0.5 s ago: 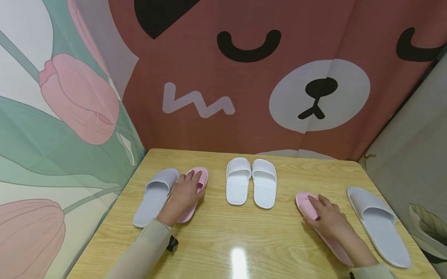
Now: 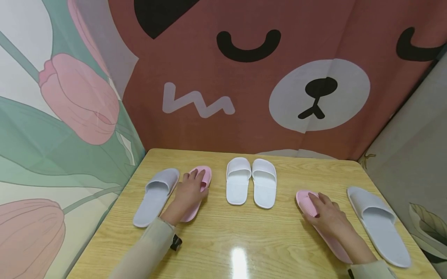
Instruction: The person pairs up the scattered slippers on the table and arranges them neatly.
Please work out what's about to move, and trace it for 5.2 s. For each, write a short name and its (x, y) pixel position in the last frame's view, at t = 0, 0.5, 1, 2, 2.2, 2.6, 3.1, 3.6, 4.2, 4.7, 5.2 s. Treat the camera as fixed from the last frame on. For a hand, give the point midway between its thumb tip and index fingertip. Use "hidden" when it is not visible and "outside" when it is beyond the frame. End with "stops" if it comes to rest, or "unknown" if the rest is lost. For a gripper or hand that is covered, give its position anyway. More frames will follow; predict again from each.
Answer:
pink slipper: (195, 193) (198, 192) (201, 191) (209, 189) (211, 189) (214, 188) (220, 187) (227, 187) (237, 186) (247, 187) (254, 188)
pink slipper: (324, 224) (324, 222) (324, 220) (323, 213) (323, 212) (322, 210) (321, 208) (321, 206) (321, 204) stops
left hand: (207, 180) (210, 179) (213, 178) (221, 174) (223, 174) (227, 174) (233, 172) (240, 172) (251, 172) (261, 174) (268, 175)
right hand: (309, 205) (310, 202) (310, 200) (311, 193) (311, 192) (311, 190) (311, 189) (311, 186) stops

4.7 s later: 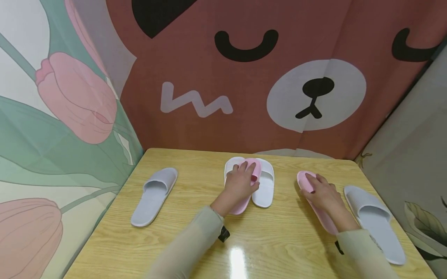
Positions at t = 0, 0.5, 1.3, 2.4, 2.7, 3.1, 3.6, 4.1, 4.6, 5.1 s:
pink slipper: (244, 186) (252, 187) (269, 188) (284, 188) (286, 189) stops
pink slipper: (318, 201) (319, 200) (319, 197) (319, 194) (321, 194) (322, 193) (323, 192) (323, 193) (321, 192) (319, 191)
left hand: (259, 173) (266, 175) (283, 175) (299, 175) stops
right hand: (307, 182) (308, 182) (309, 176) (310, 174) (312, 173) (313, 173) (314, 173) (315, 173) (314, 173) (311, 172)

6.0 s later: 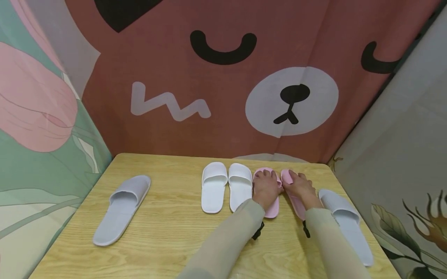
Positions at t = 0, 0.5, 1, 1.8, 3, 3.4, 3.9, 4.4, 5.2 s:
left hand: (280, 180) (281, 180) (281, 181) (281, 181) (280, 179) (279, 180) (278, 180) (270, 182) (255, 184)
right hand: (289, 176) (289, 177) (292, 177) (293, 177) (295, 176) (297, 177) (300, 177) (303, 179) (312, 182)

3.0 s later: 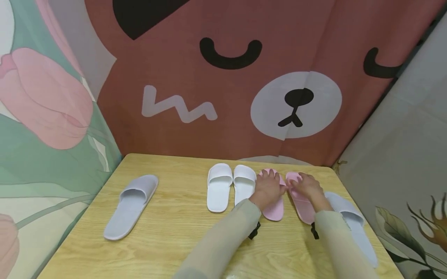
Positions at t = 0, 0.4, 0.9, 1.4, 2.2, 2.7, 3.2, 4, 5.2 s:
left hand: (284, 181) (283, 181) (282, 181) (275, 183) (259, 184) (248, 185) (237, 185) (215, 182) (192, 182)
right hand: (299, 178) (301, 178) (303, 179) (307, 180) (316, 183) (322, 187) (328, 190) (331, 194) (334, 198)

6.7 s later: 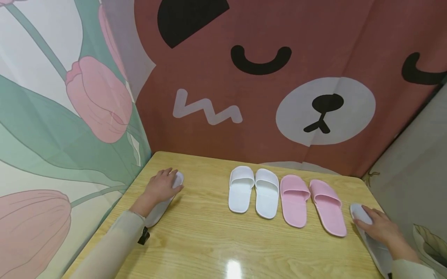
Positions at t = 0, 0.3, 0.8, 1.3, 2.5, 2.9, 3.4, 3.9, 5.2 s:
gray slipper: (377, 242) (377, 242) (378, 242) (377, 241) (377, 241) (378, 241) (376, 237) (372, 230) (348, 210)
right hand: (363, 212) (362, 212) (362, 212) (362, 213) (364, 214) (364, 214) (364, 209) (361, 201) (340, 184)

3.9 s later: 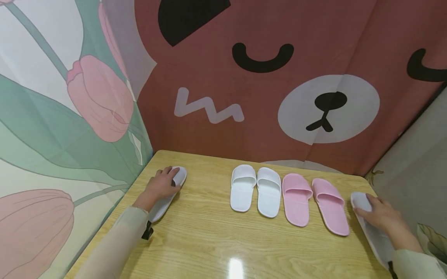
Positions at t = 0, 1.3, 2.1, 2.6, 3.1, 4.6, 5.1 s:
gray slipper: (166, 194) hidden (170, 190) (172, 188) (174, 187) (180, 183) (180, 183)
gray slipper: (376, 229) (351, 209) (336, 203) (327, 199) (315, 196) (285, 188) (276, 186)
right hand: (365, 200) (343, 183) (329, 177) (320, 174) (308, 171) (279, 164) (271, 163)

